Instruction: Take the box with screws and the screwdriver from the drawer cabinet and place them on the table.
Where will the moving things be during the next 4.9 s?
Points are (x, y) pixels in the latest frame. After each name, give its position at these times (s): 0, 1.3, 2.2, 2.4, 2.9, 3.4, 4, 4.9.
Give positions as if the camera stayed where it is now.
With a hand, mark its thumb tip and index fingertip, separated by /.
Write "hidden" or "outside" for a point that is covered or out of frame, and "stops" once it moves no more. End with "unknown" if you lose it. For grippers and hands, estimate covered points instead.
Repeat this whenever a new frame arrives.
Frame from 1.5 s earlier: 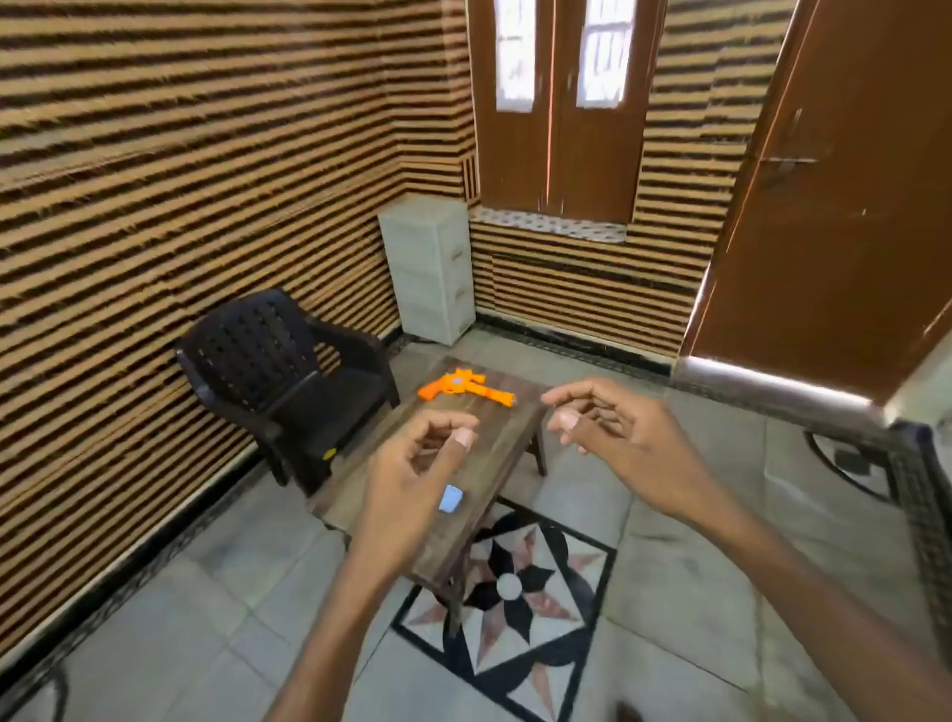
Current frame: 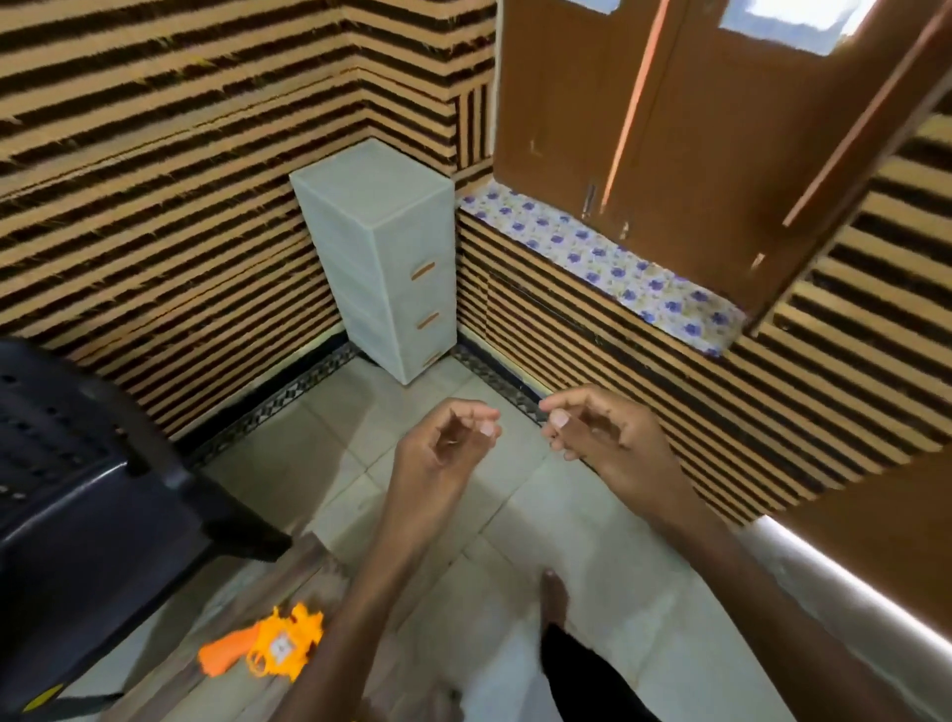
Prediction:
cream plastic box with batteries: hidden hidden hidden hidden hidden (412, 257) (427, 258) (388, 178)
yellow screwdriver: hidden hidden hidden hidden hidden (432, 244) (446, 252) (414, 167)
ribbed white cabinet flap with orange handle: (415, 244) (419, 247) (435, 219) (427, 213) stops
left hand: (491, 428)/(499, 417) (383, 231)/(388, 213) (385, 225)/(389, 210) (384, 226)/(390, 211) (416, 228)/(417, 220) (413, 265)/(405, 266) (429, 271)/(424, 265) (390, 189)/(383, 189)
right hand: (555, 416)/(544, 407) (440, 272)/(425, 263) (459, 231)/(453, 235) (444, 221)/(434, 220) (441, 220)/(440, 220) (440, 250)/(441, 250) (452, 257)/(456, 261) (423, 170)/(426, 178)

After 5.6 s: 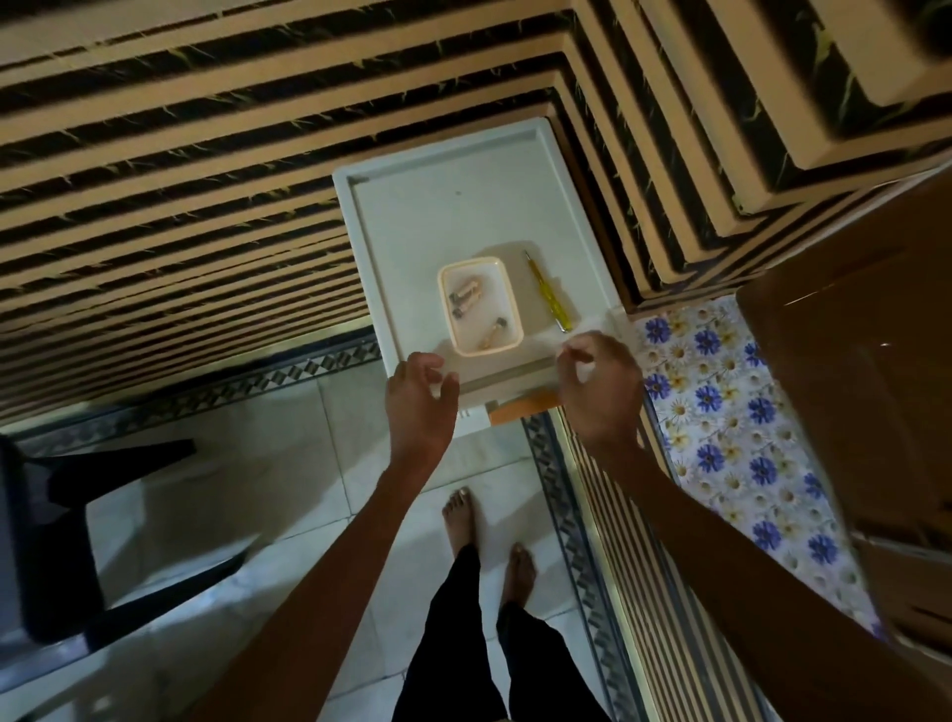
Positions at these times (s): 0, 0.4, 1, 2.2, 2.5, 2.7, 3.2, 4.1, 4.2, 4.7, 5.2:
cream plastic box with batteries: (480, 307) (480, 307) (480, 307) (480, 307) (480, 307) (480, 307) (480, 307) (472, 408) (464, 486) outside outside
yellow screwdriver: (549, 295) (549, 295) (549, 295) (549, 295) (549, 295) (549, 295) (549, 295) (560, 380) (558, 440) outside outside
ribbed white cabinet flap with orange handle: (521, 403) (525, 390) (546, 444) (524, 364) (527, 367) (503, 374) stops
left hand: (451, 372)/(441, 363) (449, 417)/(456, 395) (456, 418)/(463, 398) (462, 410)/(454, 388) (463, 418)/(455, 389) (474, 436)/(458, 397) (459, 319)/(441, 317) (439, 414)/(424, 433) (427, 489)/(415, 512) outside outside
right hand: (566, 349)/(568, 348) (554, 454)/(522, 401) (573, 549)/(559, 525) (552, 406)/(565, 382) (559, 410)/(563, 400) (571, 413)/(566, 403) (588, 313)/(581, 317) (561, 405)/(563, 395) (556, 461)/(558, 450) outside outside

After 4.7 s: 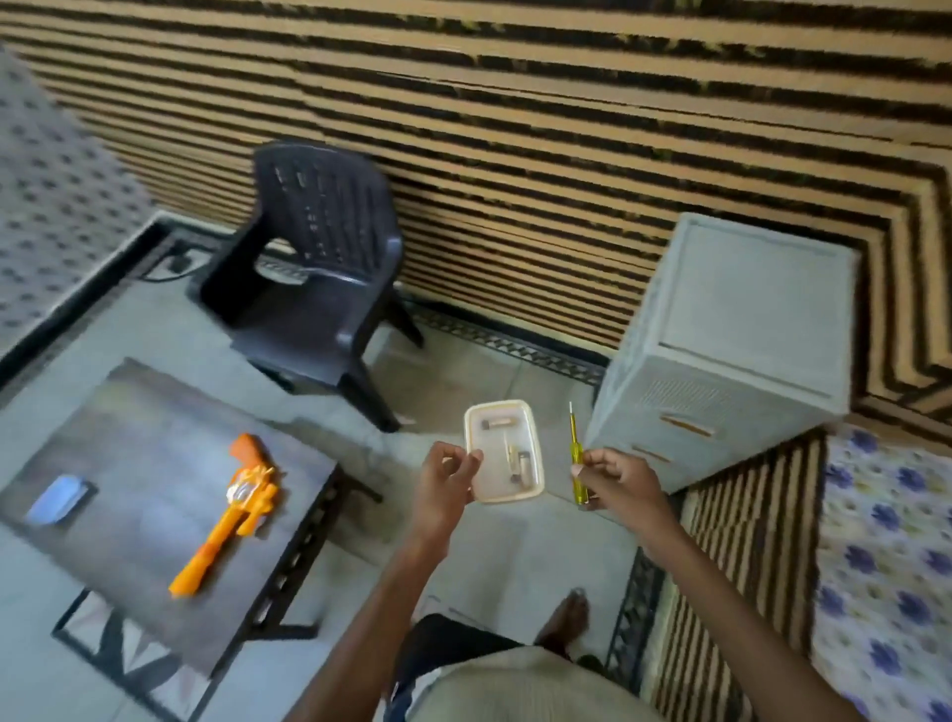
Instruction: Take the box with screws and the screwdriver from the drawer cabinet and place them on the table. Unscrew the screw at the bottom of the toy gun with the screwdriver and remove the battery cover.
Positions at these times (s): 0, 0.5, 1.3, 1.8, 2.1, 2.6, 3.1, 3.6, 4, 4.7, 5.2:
cream plastic box with batteries: (504, 451) (194, 539) outside outside outside (10, 461) (100, 426) stops
yellow screwdriver: (576, 456) (313, 510) (21, 683) outside outside (57, 482) (136, 450) stops
left hand: (477, 453)/(467, 465) (170, 533)/(160, 555) outside outside outside outside (89, 420)/(83, 421) (86, 423)/(89, 422) (2, 429)/(6, 428) outside outside
right hand: (575, 470)/(576, 467) (303, 532)/(306, 526) outside/(2, 702) outside outside (34, 486)/(43, 483) (117, 455)/(114, 452) (113, 444)/(119, 446) (40, 445)/(48, 445) outside outside

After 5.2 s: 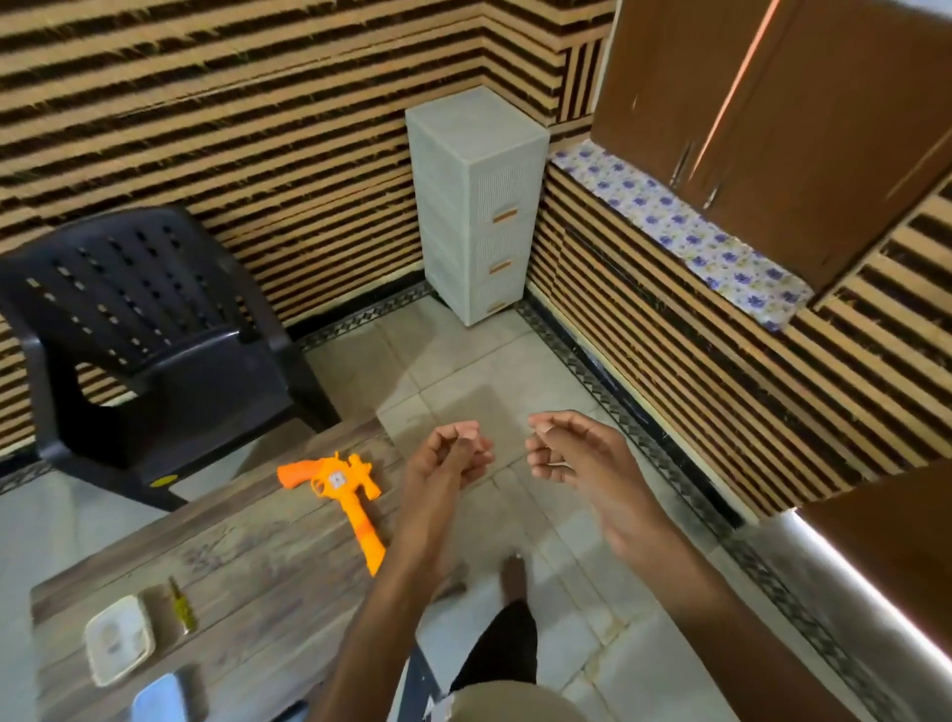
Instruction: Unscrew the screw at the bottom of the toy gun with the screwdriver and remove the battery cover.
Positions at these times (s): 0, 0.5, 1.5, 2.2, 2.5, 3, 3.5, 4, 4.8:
left hand: (468, 434)/(481, 430) (437, 226)/(443, 220) (277, 172)/(275, 180) (115, 306)/(109, 310) (162, 374)/(149, 369) (231, 361)/(225, 370) (144, 435)/(143, 446) (125, 454)/(113, 463) (286, 576)/(286, 583)
right hand: (540, 427)/(529, 425) (493, 204)/(485, 209) (288, 139)/(283, 144) (104, 258)/(105, 273) (93, 358)/(101, 374) (151, 371)/(165, 381) (61, 465)/(80, 469) (47, 512)/(73, 509) (251, 605)/(259, 600)

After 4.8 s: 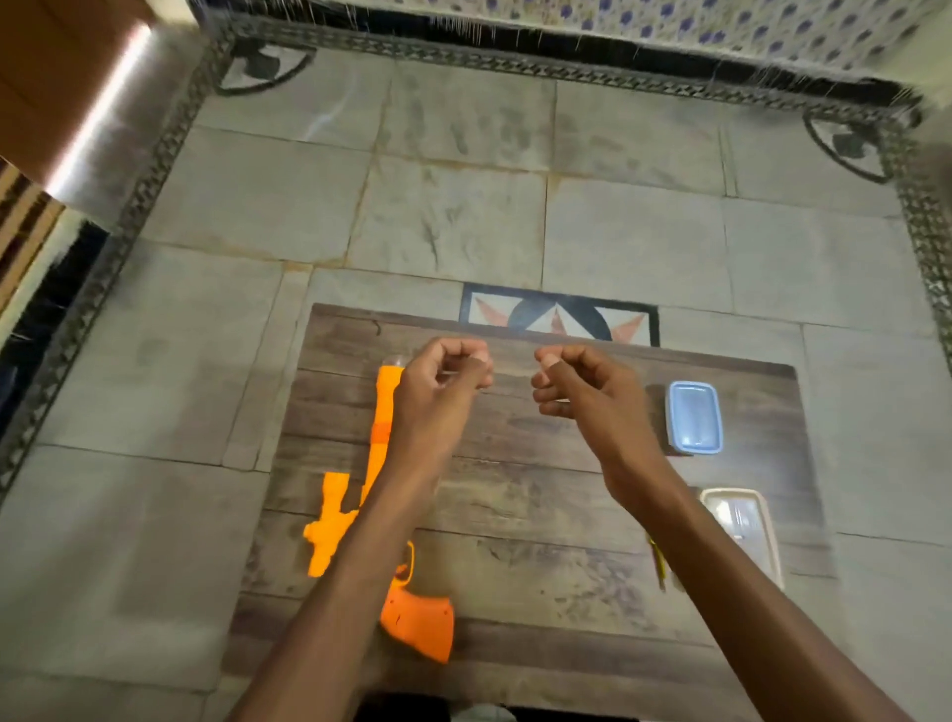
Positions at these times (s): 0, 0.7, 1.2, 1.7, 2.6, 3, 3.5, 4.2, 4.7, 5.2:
yellow screwdriver: (659, 563) (659, 563) (657, 554) (656, 544) (456, 593) (465, 591) (527, 594) (489, 610) (485, 624) (485, 626)
orange toy gun: (354, 514) (354, 514) (354, 514) (354, 514) (371, 519) (378, 508) (417, 479) (426, 479) stops
left hand: (483, 355)/(489, 351) (488, 528)/(498, 538) outside (547, 632)/(558, 640) (369, 606)/(374, 605) (373, 605)/(402, 622) (444, 579)/(442, 549) (452, 579)/(447, 543) stops
right hand: (549, 355)/(537, 362) (566, 543)/(557, 543) outside (661, 607)/(650, 592) (410, 678)/(447, 609) (421, 666)/(445, 606) (524, 624)/(502, 599) (481, 657)/(489, 642) (475, 674)/(482, 666) (474, 679)/(481, 670)

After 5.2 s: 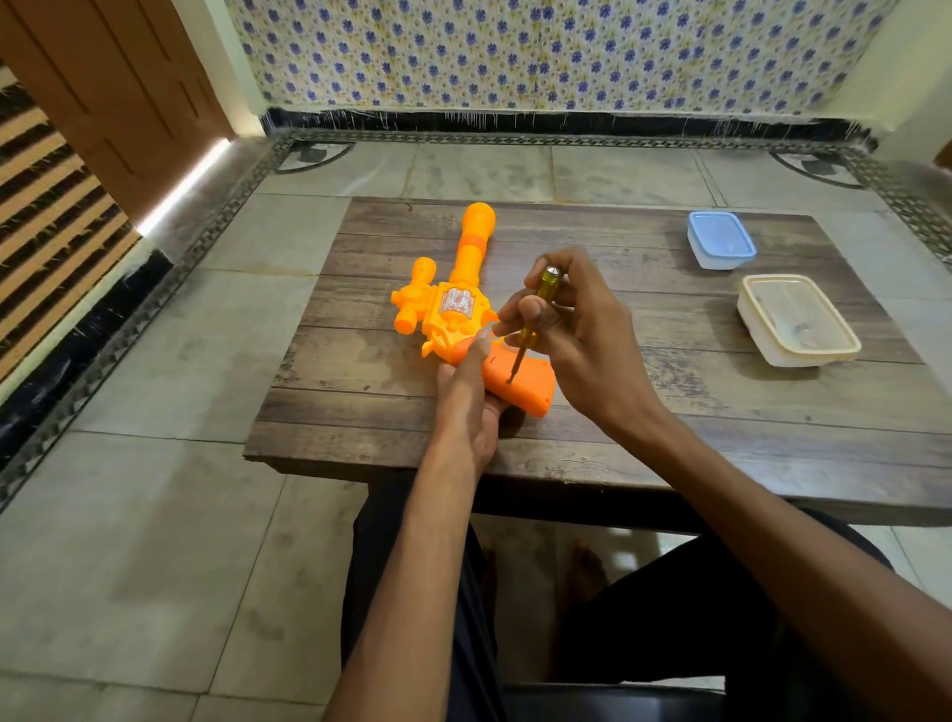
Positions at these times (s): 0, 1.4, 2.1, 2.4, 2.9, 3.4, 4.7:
yellow screwdriver: (533, 319) (530, 345) (514, 369) (515, 365) (518, 353) stops
right hand: (525, 294)/(532, 288) (539, 326)/(521, 335) (492, 351)/(518, 345) (518, 336)/(526, 340) (522, 358)/(505, 365) (506, 369)/(511, 354) (508, 380)/(514, 353)

